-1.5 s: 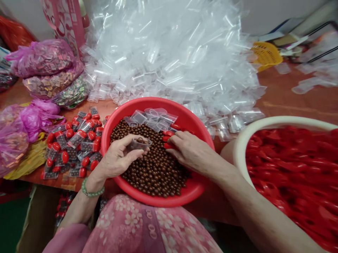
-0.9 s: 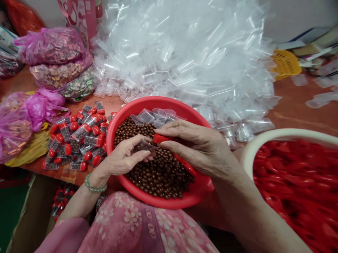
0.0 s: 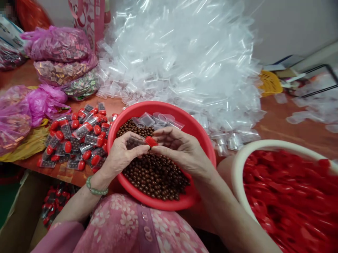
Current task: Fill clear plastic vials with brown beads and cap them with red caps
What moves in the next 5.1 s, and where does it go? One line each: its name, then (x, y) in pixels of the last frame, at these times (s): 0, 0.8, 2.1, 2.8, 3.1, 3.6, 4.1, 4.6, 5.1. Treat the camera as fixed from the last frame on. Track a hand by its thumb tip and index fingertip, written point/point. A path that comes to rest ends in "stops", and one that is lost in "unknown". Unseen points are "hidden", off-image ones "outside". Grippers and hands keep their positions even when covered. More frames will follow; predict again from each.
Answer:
clear plastic vial: (136, 142) (134, 145) (139, 145) (137, 147) (138, 150) (137, 148) (142, 156) hidden hidden
red plastic cap: (151, 142) (154, 147) (157, 130) (141, 138) (142, 142) (139, 140) (144, 148) hidden hidden
left hand: (151, 146)/(144, 143) (151, 147)/(148, 142) (156, 151)/(152, 148) (153, 151)/(145, 159) (156, 156)/(142, 160) (152, 156)/(146, 159) (161, 162)/(150, 166) (91, 124)/(84, 120) (124, 124)/(125, 119)
right hand: (151, 149)/(153, 137) (155, 155)/(158, 141) (155, 135)/(154, 121) (143, 143)/(140, 134) (144, 145)/(139, 141) (134, 156)/(134, 133) (137, 162)/(135, 139) (141, 152)/(138, 138) (146, 125)/(136, 122)

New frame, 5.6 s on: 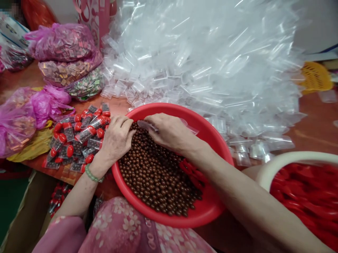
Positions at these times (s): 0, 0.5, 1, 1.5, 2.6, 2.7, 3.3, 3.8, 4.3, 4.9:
clear plastic vial: (146, 126) (155, 143) (159, 155) (149, 150) (149, 150) (148, 150) (154, 161) (152, 156) (144, 155) (144, 154)
left hand: (133, 130)/(134, 122) (159, 154)/(158, 138) (137, 148)/(138, 133) (145, 148)/(144, 135) (157, 157)/(151, 149) (155, 158)/(150, 150) (161, 164)/(159, 156) (163, 164)/(159, 155) (157, 165)/(154, 153) (155, 169)/(155, 151)
right hand: (147, 127)/(143, 126) (159, 156)/(152, 135) (163, 157)/(162, 156) (143, 157)/(140, 149) (157, 160)/(151, 146) (158, 159)/(153, 147) (199, 170)/(194, 168) (190, 170)/(192, 172) (191, 172)/(187, 174) unknown

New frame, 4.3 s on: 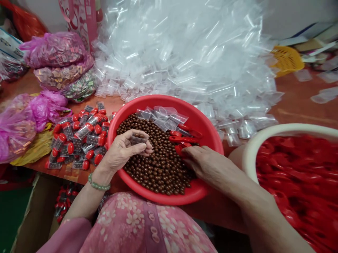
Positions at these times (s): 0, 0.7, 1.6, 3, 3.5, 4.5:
clear plastic vial: (138, 141) (138, 140) (136, 142) (137, 145) (141, 148) (139, 145)
red plastic cap: (180, 149) hidden (149, 148) (161, 151) (147, 137) (143, 137)
left hand: (150, 147)/(147, 139) (149, 151)/(148, 137) (153, 148)/(148, 142) (157, 151)/(148, 150) (158, 156)/(152, 156) (157, 152)/(150, 152)

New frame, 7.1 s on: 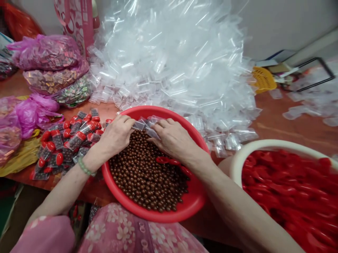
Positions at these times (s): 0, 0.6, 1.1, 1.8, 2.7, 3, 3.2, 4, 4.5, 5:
clear plastic vial: (152, 131) (152, 136) (147, 153) (140, 151) (143, 150) (140, 150) (138, 150) (129, 155) (139, 160) (133, 158)
left hand: (130, 129)/(134, 127) (143, 136)/(141, 136) (136, 154)/(140, 143) (132, 161)/(139, 140) (144, 155)/(150, 142) (145, 157)/(152, 146) (144, 155)/(150, 144) (145, 162)/(142, 154) (155, 173)/(151, 164) (148, 168)/(145, 156)
right hand: (150, 137)/(152, 131) (149, 134)/(147, 136) (147, 160)/(141, 155) (139, 158)/(135, 150) (142, 156)/(138, 147) (142, 154)/(136, 149) (141, 154)/(141, 150) (151, 164)/(152, 159) (169, 164)/(163, 161) (159, 159)/(156, 151)

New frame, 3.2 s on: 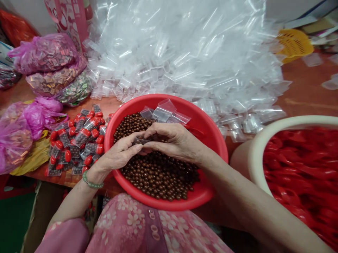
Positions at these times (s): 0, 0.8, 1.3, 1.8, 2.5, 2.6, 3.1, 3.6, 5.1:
clear plastic vial: (142, 141) (132, 146) (143, 150) (136, 149) (131, 145) (131, 145) (134, 147) (135, 147) (132, 149)
red plastic cap: hidden hidden (173, 148) (167, 143) (147, 145) (145, 144) (149, 141) (145, 139) (134, 142)
left hand: (147, 146)/(154, 134) (148, 153)/(146, 145) (159, 162)/(155, 154) (152, 158)/(149, 147) (148, 149)/(143, 142) (148, 148)/(143, 141) (147, 150)/(145, 146) (148, 152)/(145, 151) (144, 153)/(145, 162)
right hand: (144, 145)/(145, 141) (156, 154)/(157, 149) (177, 153)/(170, 151) (165, 149)/(161, 141) (148, 140)/(147, 133) (148, 139)/(144, 132) (142, 145)/(146, 131) (146, 142)/(144, 132) (132, 160)/(128, 135)

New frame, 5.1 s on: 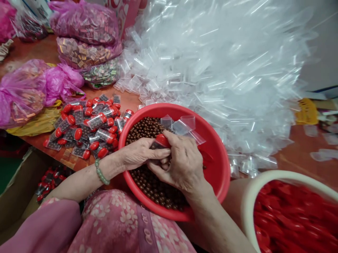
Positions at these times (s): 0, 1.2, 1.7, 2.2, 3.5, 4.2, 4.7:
clear plastic vial: hidden (169, 119) (164, 120) (154, 123) hidden (161, 150) (156, 140)
clear plastic vial: hidden (180, 127) (172, 122) (164, 128) (166, 117) hidden hidden
left hand: (178, 153)/(165, 162) (132, 126)/(129, 116) (145, 135)/(144, 133) (153, 131)/(155, 121) (145, 131)/(143, 133) (158, 160)/(166, 154) (158, 151)/(162, 141)
right hand: (147, 157)/(161, 131) (173, 129)/(174, 125) (166, 122)/(165, 113) (168, 125)/(164, 120) (158, 118)/(162, 116) (154, 140)/(152, 142) (153, 143)/(154, 144)

